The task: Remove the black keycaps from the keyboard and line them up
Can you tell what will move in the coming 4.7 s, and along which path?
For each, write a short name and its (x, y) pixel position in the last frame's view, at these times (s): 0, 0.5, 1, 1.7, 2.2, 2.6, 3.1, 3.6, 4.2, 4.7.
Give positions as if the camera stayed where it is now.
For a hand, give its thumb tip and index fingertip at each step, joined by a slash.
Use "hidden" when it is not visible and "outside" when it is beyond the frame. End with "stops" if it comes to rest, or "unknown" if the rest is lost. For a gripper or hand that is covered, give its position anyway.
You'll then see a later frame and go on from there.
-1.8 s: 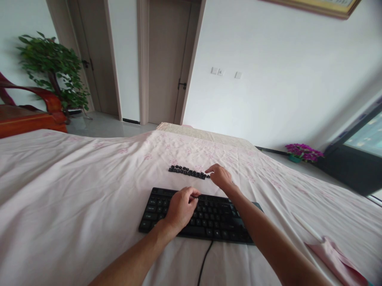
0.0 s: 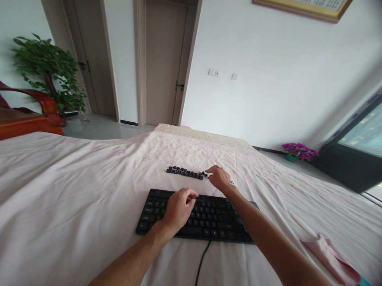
right hand: (212, 176)/(206, 172) (208, 175)/(207, 174) (206, 171)/(205, 173) (206, 173)/(204, 174) (206, 173)/(203, 173) (219, 175)/(211, 172) (217, 179)/(211, 177) (213, 177)/(207, 176) (217, 179)/(211, 178) (219, 177)/(212, 174)

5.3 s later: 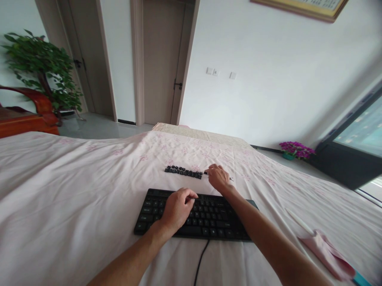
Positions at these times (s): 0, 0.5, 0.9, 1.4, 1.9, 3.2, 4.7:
wire keycap puller: (220, 176) (219, 178) (229, 180) (226, 179) (224, 178) (224, 179) (209, 173)
black keycap: (205, 172) (205, 174) (205, 175) (205, 175) (205, 175) (205, 175) (197, 170)
right hand: (210, 173)/(205, 173) (209, 175)/(205, 176) (220, 176)/(214, 174) (214, 177)/(212, 176) (215, 175)/(215, 176) (212, 175)/(210, 175) (202, 172)/(194, 171)

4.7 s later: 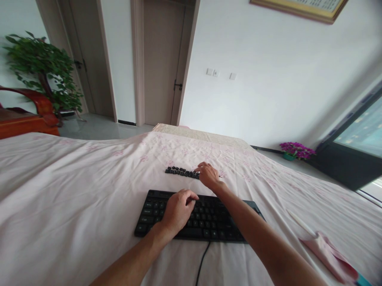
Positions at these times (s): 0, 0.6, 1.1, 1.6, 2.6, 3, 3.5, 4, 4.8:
wire keycap puller: (209, 174) (207, 173) (218, 169) (254, 199) (238, 209) (238, 210) (232, 205) (214, 197) (210, 200)
black keycap: (198, 171) (196, 171) (205, 175) stops
left hand: (192, 202)/(199, 201) (191, 202)/(199, 201) (192, 202)/(199, 201) (192, 201)/(198, 199) (179, 201)/(178, 195) (179, 201)/(178, 195) (181, 196)/(185, 194) (194, 199)/(199, 199) (205, 205)/(202, 206)
right hand: (203, 173)/(194, 172) (200, 173)/(191, 170) (210, 164)/(206, 162) (263, 188)/(241, 187) (237, 201)/(233, 194) (239, 202)/(234, 194) (236, 195)/(224, 195) (213, 189)/(207, 199) (210, 198)/(204, 208)

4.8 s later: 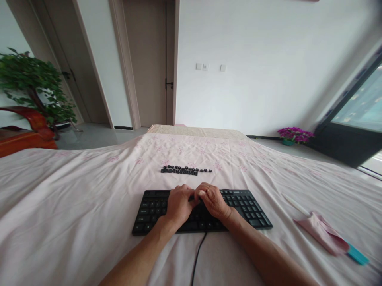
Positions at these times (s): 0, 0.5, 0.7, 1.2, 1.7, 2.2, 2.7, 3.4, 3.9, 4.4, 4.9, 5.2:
wire keycap puller: (201, 194) (206, 196) (205, 195) (207, 193) (201, 189) (203, 189) (213, 178) (212, 177) (210, 176) (208, 191) (206, 195) (208, 198)
black keycap: hidden hidden hidden (196, 194) (194, 187) (194, 187) (203, 175) (198, 173) stops
left hand: (199, 199)/(197, 200) (199, 200)/(198, 197) (198, 200)/(198, 195) (195, 196)/(196, 193) (193, 188)/(192, 183) (193, 187)/(193, 185) (192, 191)/(194, 189) (191, 192)/(195, 190) (193, 192)/(196, 191) (194, 195)/(197, 194) (194, 197)/(198, 195) (203, 200)/(203, 200)
right hand: (200, 192)/(197, 201) (207, 188)/(202, 200) (209, 185)/(202, 198) (208, 192)/(197, 189) (200, 187)/(194, 182) (197, 189)/(194, 185) (205, 177)/(205, 174) (201, 174)/(201, 171) (208, 165)/(202, 174) (208, 182)/(201, 191) (206, 189)/(198, 196) (208, 189)/(203, 200)

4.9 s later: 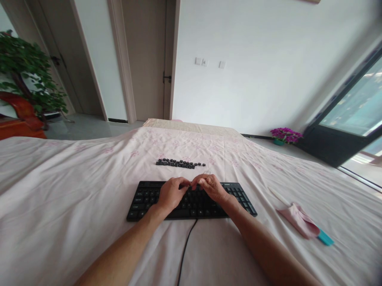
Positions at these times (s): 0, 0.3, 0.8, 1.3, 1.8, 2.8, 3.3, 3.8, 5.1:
wire keycap puller: (199, 184) (200, 187) (204, 187) (204, 181) (201, 181) (208, 169) (208, 174) (207, 182) (207, 188)
black keycap: hidden hidden hidden (193, 182) (194, 180) (196, 166) stops
left hand: (187, 187)/(191, 185) (196, 190)/(195, 190) (200, 189)/(197, 188) (192, 185)/(192, 174) (192, 183)/(189, 170) (190, 185)/(193, 177) (190, 185)/(194, 178) (192, 187)/(195, 181) (202, 188)/(202, 188)
right hand: (199, 179)/(191, 186) (201, 179)/(196, 189) (206, 181)/(200, 190) (206, 177)/(199, 171) (196, 180)/(194, 181) (199, 165)/(198, 165) (202, 158)/(201, 167) (205, 175)/(202, 183) (211, 180)/(205, 189)

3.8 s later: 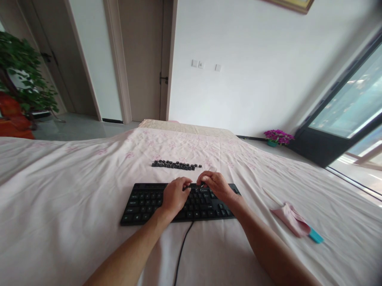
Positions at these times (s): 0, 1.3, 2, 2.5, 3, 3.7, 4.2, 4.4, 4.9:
wire keycap puller: (204, 184) (203, 190) (205, 188) (203, 192) (200, 199) (202, 180) (211, 174) (207, 173) (207, 173)
black keycap: hidden hidden hidden (189, 187) (191, 184) (193, 181) (200, 169) (198, 168) (196, 169)
left hand: (188, 189)/(192, 183) (198, 190)/(199, 189) (196, 189)/(197, 183) (196, 187)/(197, 185) (195, 187)/(197, 184) (192, 183)/(189, 173) (191, 186)/(195, 181) (191, 186)/(196, 182) (191, 186)/(196, 184)
right hand: (201, 176)/(198, 185) (207, 181)/(201, 191) (202, 191)/(192, 186) (200, 196)/(190, 187) (194, 204)/(187, 192) (197, 180)/(198, 184) (202, 168)/(203, 170) (200, 166)/(200, 168) (199, 167)/(199, 169)

